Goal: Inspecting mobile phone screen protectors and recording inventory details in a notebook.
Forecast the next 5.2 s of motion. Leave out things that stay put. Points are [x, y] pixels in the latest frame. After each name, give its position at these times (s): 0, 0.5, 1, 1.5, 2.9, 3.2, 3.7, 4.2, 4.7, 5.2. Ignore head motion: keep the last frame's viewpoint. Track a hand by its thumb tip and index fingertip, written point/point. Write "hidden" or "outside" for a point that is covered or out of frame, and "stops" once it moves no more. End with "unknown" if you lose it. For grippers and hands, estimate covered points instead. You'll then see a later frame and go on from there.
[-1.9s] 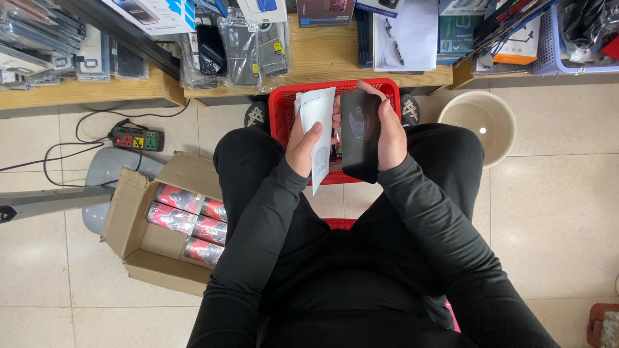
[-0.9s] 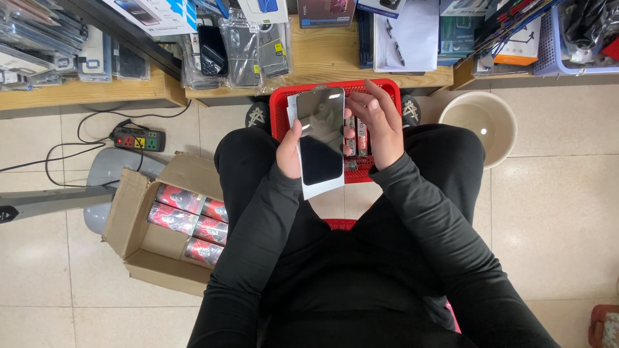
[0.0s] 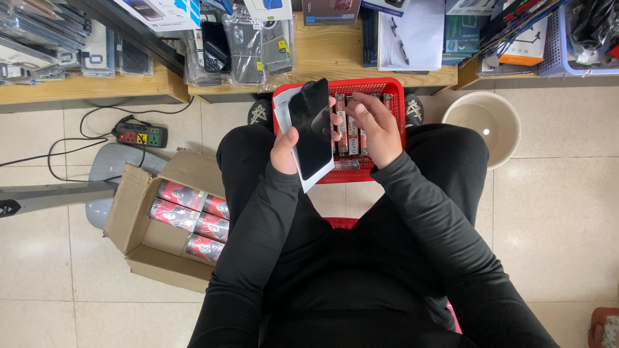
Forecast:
black glass screen protector: [311, 129] [311, 129] [311, 130] [314, 132] [316, 131] [314, 130] [309, 127] [328, 145] [323, 132] [324, 142]
white paper sleeve: [303, 145] [302, 146] [304, 146] [305, 148] [322, 188] [325, 186] [312, 185] [305, 193] [309, 190] [315, 193]
left hand: [289, 137]/[323, 102] [280, 128]/[328, 99] [280, 126]/[331, 100] [280, 129]/[329, 105] [289, 104]/[334, 103] [286, 104]/[332, 101] [282, 98]/[330, 101] [311, 115]/[341, 114] [303, 102]/[342, 103] [300, 105]/[325, 108]
right hand: [360, 103]/[353, 92] [361, 104]/[354, 93] [364, 102]/[358, 92] [366, 101]/[359, 94] [363, 103]/[354, 96] [362, 104]/[354, 97] [313, 203]/[288, 173] [354, 135]/[342, 96] [318, 192]/[298, 152] [329, 166]/[309, 128]

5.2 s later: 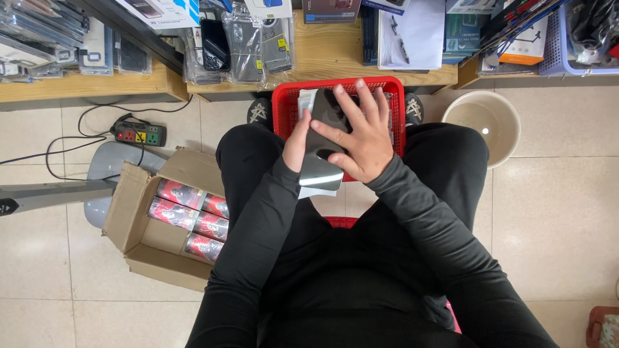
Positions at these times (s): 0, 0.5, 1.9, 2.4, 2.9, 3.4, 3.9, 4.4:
black glass screen protector: [324, 140] [333, 145] [390, 133] [388, 135] [384, 135] [386, 135] [404, 102] [395, 102]
white paper sleeve: [314, 191] [303, 195] [331, 137] [332, 126] [336, 128] [339, 134] [339, 150] [336, 143]
left hand: [299, 103]/[325, 105] [320, 119]/[355, 129] [328, 112]/[323, 111] [336, 119]/[335, 119] [336, 124]/[341, 125] [341, 133]/[345, 127] [342, 128]/[340, 128] [337, 128]/[337, 127]
right hand: [329, 164]/[309, 125] [357, 133]/[352, 88] [428, 106]/[377, 73] [431, 103]/[376, 70] [415, 109]/[372, 70] [411, 101]/[377, 71] [455, 81]/[439, 56] [442, 84]/[426, 66]

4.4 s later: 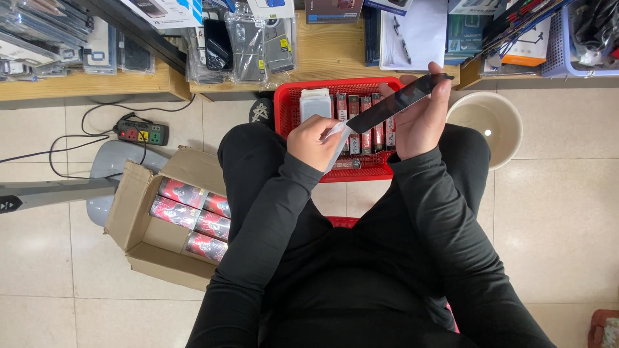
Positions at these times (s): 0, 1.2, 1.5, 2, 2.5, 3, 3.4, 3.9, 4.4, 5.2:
black glass screen protector: [397, 102] [385, 106] [379, 112] [355, 110] hidden hidden hidden hidden hidden hidden
white paper sleeve: [338, 143] [335, 133] [338, 138] [343, 153] [341, 156] [341, 155] [344, 150] [325, 133] [325, 113] [359, 134]
left hand: [339, 128]/[339, 127] [338, 129]/[344, 126] [344, 129]/[347, 131] [347, 131]/[342, 134] [342, 126]/[338, 124] [342, 122]/[340, 123] [354, 133]/[345, 131] [326, 107]/[317, 110] [295, 99]/[301, 101] [352, 129]/[334, 140]
right hand: [444, 85]/[428, 67] [438, 86]/[433, 70] [421, 91]/[432, 69] [372, 106]/[363, 85] [347, 127]/[345, 103] [345, 133]/[345, 112] [350, 125]/[351, 107] [329, 163]/[327, 156] [318, 154]/[317, 168] [383, 97]/[373, 109]

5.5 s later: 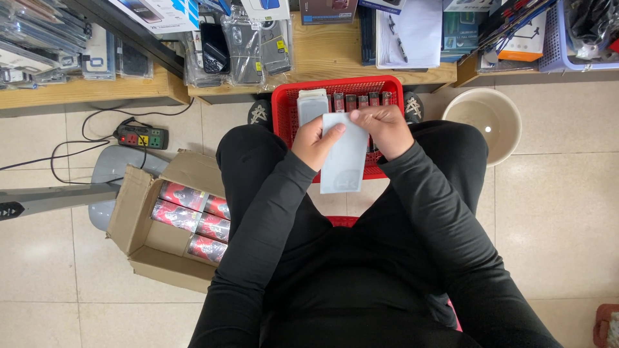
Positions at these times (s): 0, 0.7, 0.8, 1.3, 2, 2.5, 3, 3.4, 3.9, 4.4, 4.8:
white paper sleeve: [344, 153] [315, 130] [307, 124] [316, 126] [316, 127] hidden hidden hidden hidden hidden hidden
left hand: [347, 121]/[341, 131] [292, 92]/[301, 98] [273, 85]/[290, 88] [281, 92]/[282, 85] [299, 98]/[288, 88] [323, 121]/[300, 125] [324, 132]/[301, 120] [329, 132]/[307, 116] [320, 109]/[299, 102] [319, 126]/[302, 112] [317, 125]/[299, 115]
right hand: [353, 113]/[350, 127] [324, 140]/[323, 146] [324, 145]/[324, 151] [324, 137]/[332, 136] [328, 140]/[333, 138] [326, 136]/[331, 118] [325, 132]/[334, 123] [329, 132]/[338, 125] [327, 121]/[327, 111] [323, 128]/[326, 114] [324, 126]/[327, 121]

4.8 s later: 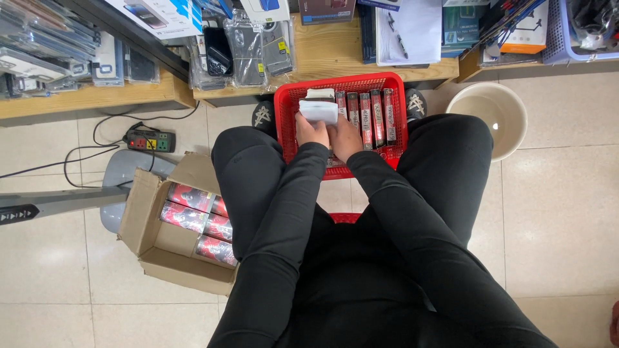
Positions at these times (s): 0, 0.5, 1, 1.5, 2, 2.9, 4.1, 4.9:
stack of white sleeved protectors: [318, 112] [324, 120] [322, 120] [326, 117] [330, 116] [330, 114] [337, 111] [341, 112]
left hand: [319, 123]/[301, 113] [319, 113]/[325, 102] [319, 115]/[321, 97] [310, 114]/[311, 97] [325, 115]/[320, 95] [322, 110]/[318, 95] [312, 109]/[316, 97] [330, 109]/[331, 104]
right hand: [326, 123]/[329, 118] [339, 132]/[331, 128] [343, 127]/[353, 132] [359, 106]/[364, 114] [348, 108]/[353, 109] [348, 105]/[348, 105] [362, 95]/[360, 97] [359, 98]/[357, 99]

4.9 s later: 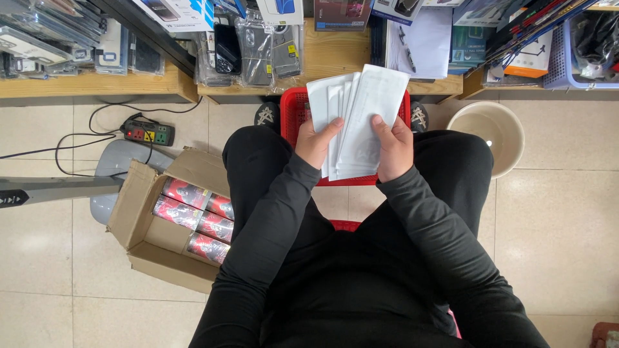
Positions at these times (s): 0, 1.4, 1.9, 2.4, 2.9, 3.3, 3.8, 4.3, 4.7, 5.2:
stack of white sleeved protectors: [355, 123] [314, 131] [321, 135] [390, 95] [415, 87] [392, 96] [444, 85] [424, 117] [411, 128] [396, 145]
red and black protector box: hidden [336, 105] [336, 105] [327, 124] [347, 109] [357, 132] [337, 133] [344, 137] [345, 139] [341, 132]
left hand: [344, 119]/[344, 114] [328, 141]/[295, 85] [334, 144]/[304, 83] [338, 102]/[318, 96] [358, 143]/[333, 107] [370, 156]/[338, 106] [335, 136]/[322, 115] [341, 143]/[329, 135] [337, 142]/[336, 124] [333, 140]/[331, 129]
right hand: [374, 110]/[371, 112] [352, 123]/[327, 133] [353, 121]/[333, 125] [384, 96]/[381, 103] [409, 88]/[404, 93] [382, 104]/[379, 107] [434, 95]/[413, 87] [389, 132]/[389, 113] [384, 136]/[383, 120] [379, 143]/[368, 132]

